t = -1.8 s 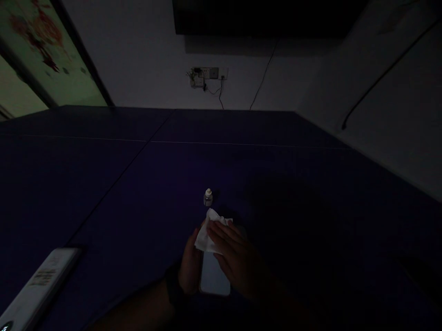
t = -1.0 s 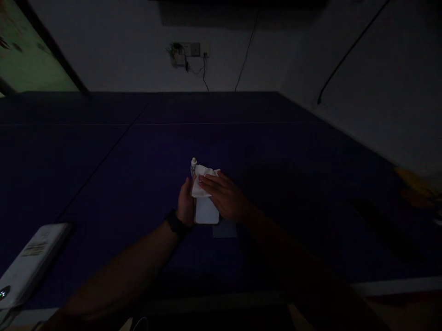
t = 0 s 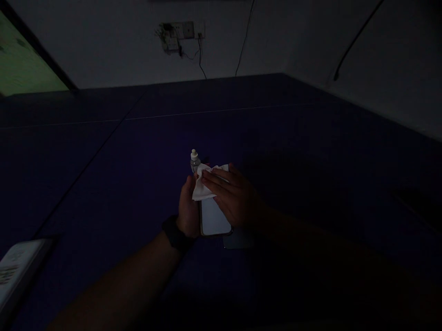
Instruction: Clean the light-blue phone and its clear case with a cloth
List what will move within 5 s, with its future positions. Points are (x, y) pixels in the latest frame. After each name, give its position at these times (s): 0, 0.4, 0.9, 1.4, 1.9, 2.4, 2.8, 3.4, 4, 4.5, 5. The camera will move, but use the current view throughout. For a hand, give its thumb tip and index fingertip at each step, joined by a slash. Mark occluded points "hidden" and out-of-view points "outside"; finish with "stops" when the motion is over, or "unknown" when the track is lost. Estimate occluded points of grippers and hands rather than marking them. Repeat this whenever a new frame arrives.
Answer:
clear phone case with pale back: (215, 206) (214, 204) (209, 193) (210, 197) (212, 199) (211, 199) (211, 202) (212, 201) (211, 195) stops
white cleaning cloth: (207, 181) (207, 181) (199, 169) (207, 174) (205, 177) (203, 179) (204, 180) (206, 178) (205, 191) (208, 182) (207, 177)
left hand: (191, 175)/(208, 168) (189, 171)/(207, 164) (188, 165)/(202, 161) (192, 166)/(205, 162) (192, 167)/(207, 163) (192, 166)/(207, 163) stops
right hand: (215, 194)/(198, 182) (217, 194)/(199, 182) (207, 185)/(190, 175) (215, 190)/(198, 178) (214, 193)/(197, 181) (212, 194)/(193, 182) (215, 196)/(196, 185) (217, 194)/(198, 181) (216, 201)/(197, 197) (216, 195)/(200, 188) (214, 193)/(197, 181)

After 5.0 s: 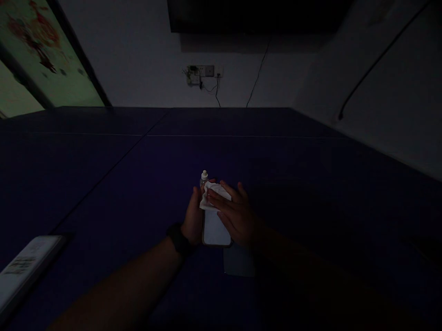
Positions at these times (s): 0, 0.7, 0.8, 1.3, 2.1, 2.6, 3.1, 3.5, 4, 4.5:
clear phone case with pale back: (217, 215) (217, 214) (217, 215) (217, 217) (214, 212) (213, 211) (213, 213) (211, 211) stops
white cleaning cloth: (214, 197) (214, 210) (215, 198) (214, 196) (209, 216) (210, 210) (208, 217) (207, 216) (220, 206) (216, 207)
left hand: (199, 184)/(214, 182) (197, 184)/(213, 182) (197, 184)/(214, 182) (200, 184)/(216, 185) (193, 184)/(210, 182) (193, 185)/(209, 183) (192, 186)/(208, 184) (192, 185)/(208, 182) (190, 185)/(209, 180) (189, 185)/(204, 180)
right hand: (219, 213)/(205, 199) (221, 220)/(203, 212) (220, 214)/(205, 202) (221, 213)/(205, 198) (218, 231)/(200, 220) (219, 228)/(203, 216) (218, 231)/(200, 221) (217, 231)/(200, 220) (233, 216)/(216, 211) (227, 224)/(209, 215)

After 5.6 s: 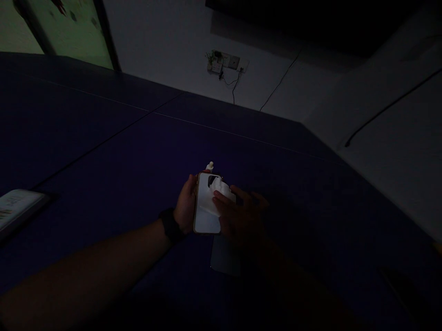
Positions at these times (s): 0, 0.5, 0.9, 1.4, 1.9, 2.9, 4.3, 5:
white cleaning cloth: (219, 196) (215, 206) (215, 208) (214, 199) (214, 199) (207, 214) (206, 215) (209, 209)
right hand: (220, 217)/(210, 200) (217, 222)/(205, 209) (218, 224)/(205, 212) (217, 220)/(207, 204) (216, 221)/(207, 203) (208, 238)/(193, 220) (210, 240)/(196, 218) (211, 232)/(197, 215)

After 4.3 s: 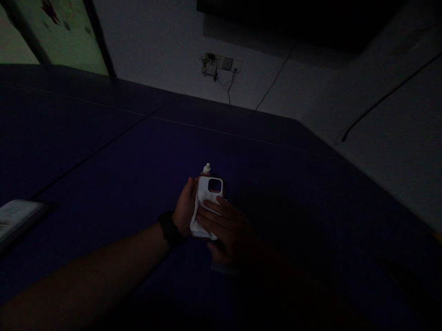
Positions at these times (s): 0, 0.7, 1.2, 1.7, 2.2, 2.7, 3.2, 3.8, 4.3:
white cleaning cloth: (205, 216) (208, 210) (210, 212) (209, 213) (208, 212) (211, 207) (205, 218) (206, 223) (211, 217)
left hand: (194, 176)/(210, 180) (194, 175)/(208, 180) (194, 176)/(213, 181) (191, 178)/(216, 184) (190, 177)/(217, 185) (192, 177)/(215, 183) (192, 177)/(217, 187) stops
right hand: (210, 241)/(195, 219) (211, 232)/(197, 216) (219, 226)/(211, 219) (215, 224)/(204, 221) (215, 224)/(204, 221) (217, 223)/(206, 219) (211, 235)/(195, 227) (212, 238)/(198, 237) (218, 229)/(206, 230)

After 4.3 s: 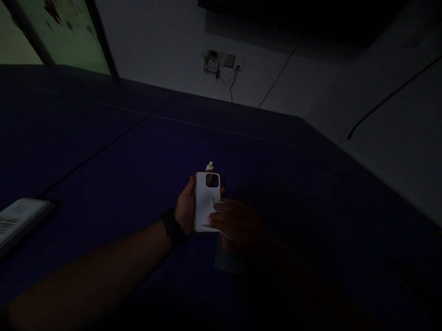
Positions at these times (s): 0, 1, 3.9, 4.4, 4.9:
clear phone case with pale back: (207, 201) (208, 207) (204, 196) (203, 189) (210, 204)
white cleaning cloth: (213, 215) (220, 209) (198, 232) (193, 213) (213, 187)
left hand: (194, 176)/(221, 187) (205, 178)/(221, 182) (200, 175)/(212, 192) (199, 175)/(207, 195) (206, 185)/(223, 186)
right hand: (220, 228)/(208, 228) (230, 219)/(216, 210) (200, 259)/(185, 247) (203, 237)/(184, 226) (223, 211)/(206, 189)

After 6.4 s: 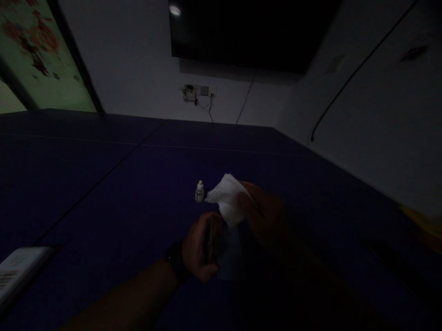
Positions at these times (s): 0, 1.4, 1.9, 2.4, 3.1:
clear phone case with pale back: (210, 242) (208, 236) (208, 229) (202, 234) (201, 237)
white cleaning cloth: (229, 198) (234, 196) (222, 195) (208, 204) (208, 211)
left hand: (218, 268)/(221, 220) (209, 224)/(214, 196) (203, 199)/(205, 191) (202, 201)/(214, 203) (199, 201)/(213, 203)
right hand: (238, 198)/(224, 183) (241, 191)/(228, 191) (226, 199)/(213, 191) (215, 221)/(201, 207) (215, 228)/(198, 214)

